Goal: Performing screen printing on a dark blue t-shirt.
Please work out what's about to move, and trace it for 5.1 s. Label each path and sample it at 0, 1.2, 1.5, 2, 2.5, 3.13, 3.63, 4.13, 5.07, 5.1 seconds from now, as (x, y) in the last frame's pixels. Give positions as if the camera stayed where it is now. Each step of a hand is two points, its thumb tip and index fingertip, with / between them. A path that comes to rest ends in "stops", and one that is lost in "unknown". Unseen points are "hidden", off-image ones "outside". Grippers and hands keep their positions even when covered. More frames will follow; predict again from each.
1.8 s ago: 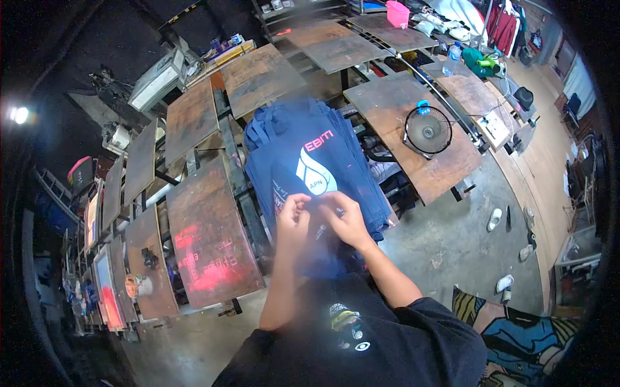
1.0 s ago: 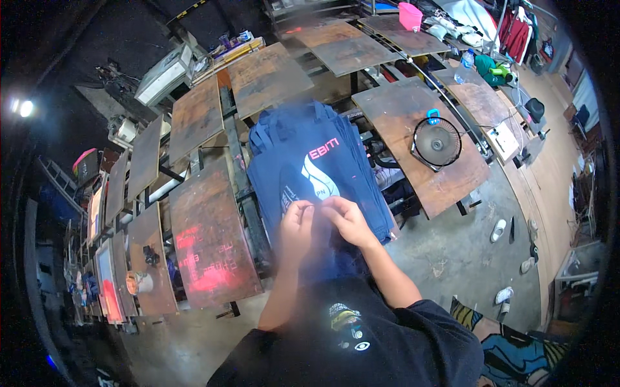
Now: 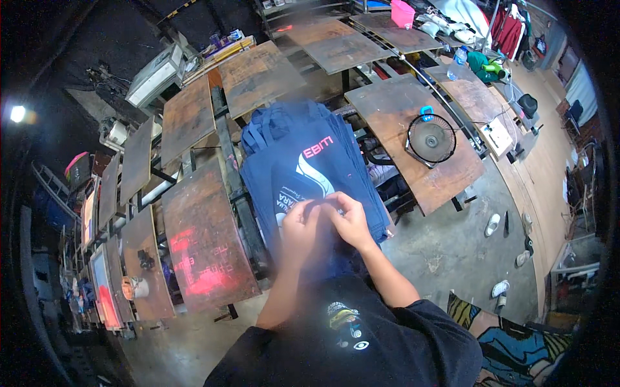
right hand: (325, 206)/(325, 200) (326, 205)/(325, 210) (328, 203)/(326, 208) (323, 213)/(323, 214) (324, 212)/(321, 215) (326, 211)/(327, 204) (326, 211)/(328, 205) (328, 211)/(329, 209) (332, 200)/(333, 200) (337, 197)/(339, 198)

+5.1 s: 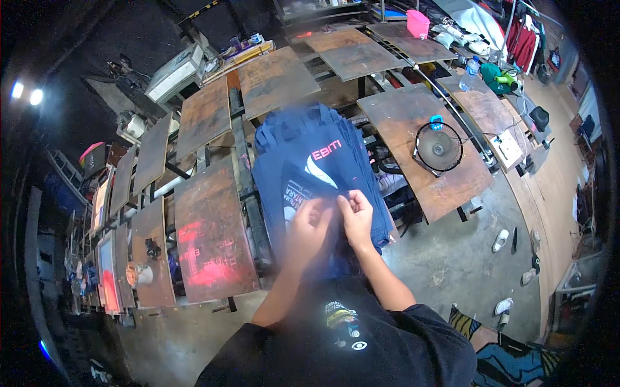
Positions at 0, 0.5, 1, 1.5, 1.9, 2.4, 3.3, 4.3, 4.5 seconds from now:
dark blue printed tote bag: (310, 219) (321, 214) (327, 227) (344, 263) (342, 274) (301, 250) (331, 228) (320, 225) (326, 227)
left hand: (327, 211)/(323, 204) (344, 224)/(352, 208) (296, 248)/(286, 238) (319, 264)/(317, 236) (310, 313)/(322, 284) (271, 257)/(275, 247) (298, 256)/(291, 251) (286, 235)/(279, 229) (297, 242)/(283, 232)
right hand: (340, 197)/(341, 199) (352, 203)/(355, 196) (365, 215)/(364, 213) (383, 240)/(380, 229) (400, 207)/(398, 207) (337, 251)/(336, 243) (379, 218)/(385, 207) (359, 244)/(371, 222) (366, 239)/(374, 227)

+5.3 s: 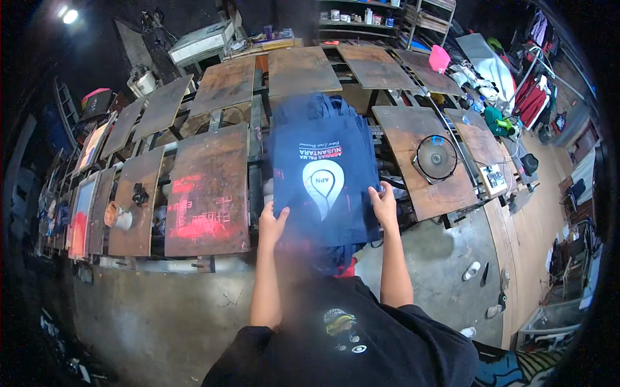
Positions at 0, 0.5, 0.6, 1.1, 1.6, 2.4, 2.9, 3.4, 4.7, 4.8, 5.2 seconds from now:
dark blue printed tote bag: (325, 184) (324, 182) (324, 184) (323, 187) (327, 196) (326, 194) (340, 186) (341, 182) (350, 191) (352, 192) (355, 191)
left hand: (284, 208)/(277, 201) (285, 208)/(277, 199) (283, 211)/(277, 203) (291, 205)/(288, 203) (326, 221)/(319, 223) (316, 216)/(313, 215) (341, 208)/(336, 207) (338, 199)/(337, 198) (347, 206)/(343, 202) (352, 205)/(346, 201) (356, 207)/(346, 206)
right hand: (372, 189)/(381, 183) (373, 202)/(379, 196) (374, 204)/(379, 198) (359, 206)/(365, 200) (328, 214)/(329, 220) (333, 202)/(326, 203) (345, 197)/(343, 197) (343, 199)/(346, 198) (347, 189)/(353, 177) (349, 185)/(356, 172) (370, 174)/(374, 161)

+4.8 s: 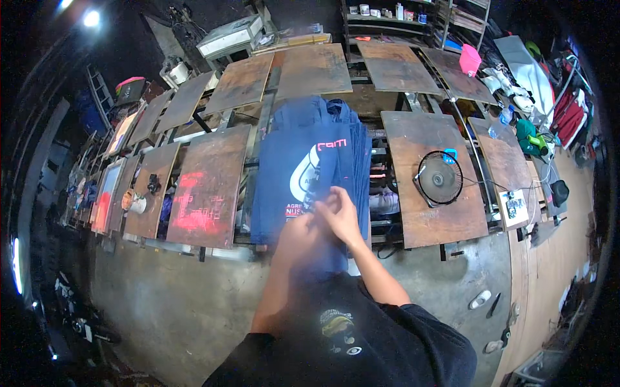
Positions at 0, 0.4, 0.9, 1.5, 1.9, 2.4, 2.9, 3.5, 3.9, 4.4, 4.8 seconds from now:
dark blue printed tote bag: (322, 211) (327, 210) (326, 206) (321, 205) (323, 201) (325, 202) (313, 201) (283, 216) (258, 246) (225, 267) (193, 293)
left hand: (318, 225)/(313, 220) (322, 228)/(313, 225) (327, 215)/(323, 200) (319, 188)/(322, 178) (323, 187)/(324, 181) (327, 193)/(326, 181) (300, 197)/(302, 192) (250, 212)/(259, 215) (201, 248)/(208, 237) (209, 293)/(209, 286) (181, 316)/(174, 308)
right hand: (318, 204)/(332, 189) (349, 193)/(357, 179) (349, 187)/(349, 177) (328, 189)/(327, 185) (334, 190)/(332, 189) (338, 191)/(337, 191) (333, 195)/(329, 192) (312, 223)/(310, 213) (296, 222)/(306, 202) (255, 252)/(254, 250) (221, 274)/(221, 268)

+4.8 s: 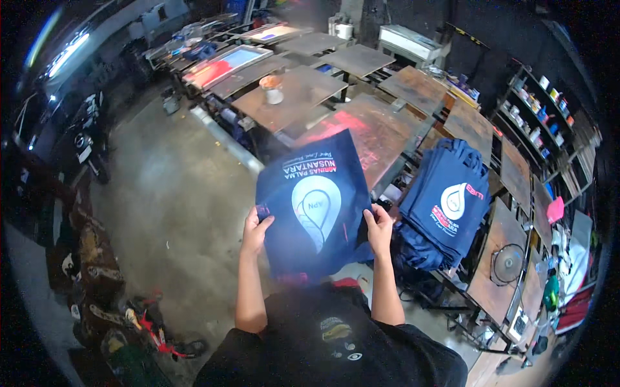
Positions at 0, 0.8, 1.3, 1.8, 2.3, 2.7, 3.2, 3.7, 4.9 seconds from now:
dark blue printed tote bag: (315, 207) (241, 173) (245, 123) (263, 131) (273, 147) (254, 141) (246, 115) (295, 97) (331, 154)
left hand: (273, 218)/(270, 204) (204, 197)/(204, 191) (204, 133)/(206, 127) (233, 116)/(228, 118) (243, 133)/(253, 137) (242, 135)/(245, 132) (230, 131)/(235, 123) (253, 110)/(266, 99) (300, 149)/(304, 148)
right hand: (365, 212)/(365, 207) (295, 166)/(293, 164) (293, 132)/(293, 130) (317, 120)/(318, 115) (316, 149)/(315, 146) (280, 147)/(283, 144) (258, 116)/(261, 114) (286, 105)/(291, 97) (334, 183)/(350, 193)

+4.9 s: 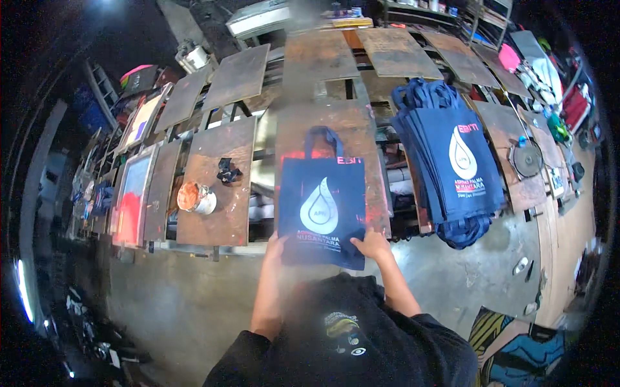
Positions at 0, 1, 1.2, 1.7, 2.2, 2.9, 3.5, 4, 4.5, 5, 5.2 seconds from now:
dark blue printed tote bag: (321, 211) (304, 184) (304, 195) (264, 216) (272, 193) (315, 199) (296, 188) (307, 193) (292, 205) (309, 190) (310, 193)
left hand: (289, 234)/(289, 226) (306, 244)/(323, 229) (295, 252)/(309, 240) (233, 218)/(242, 215) (201, 190)/(197, 171) (284, 232)/(288, 230) (255, 217)/(255, 212) (270, 225)/(271, 220) (256, 241)/(257, 229) (276, 228)/(272, 217) (280, 236)/(276, 228)
right hand: (352, 240)/(370, 231) (319, 234)/(314, 228) (320, 235)/(314, 231) (272, 217)/(264, 184) (316, 170)/(319, 152) (355, 212)/(366, 207) (326, 221)/(330, 215) (360, 197)/(362, 192) (331, 241)/(336, 236) (345, 225)/(353, 223) (348, 232)/(355, 228)

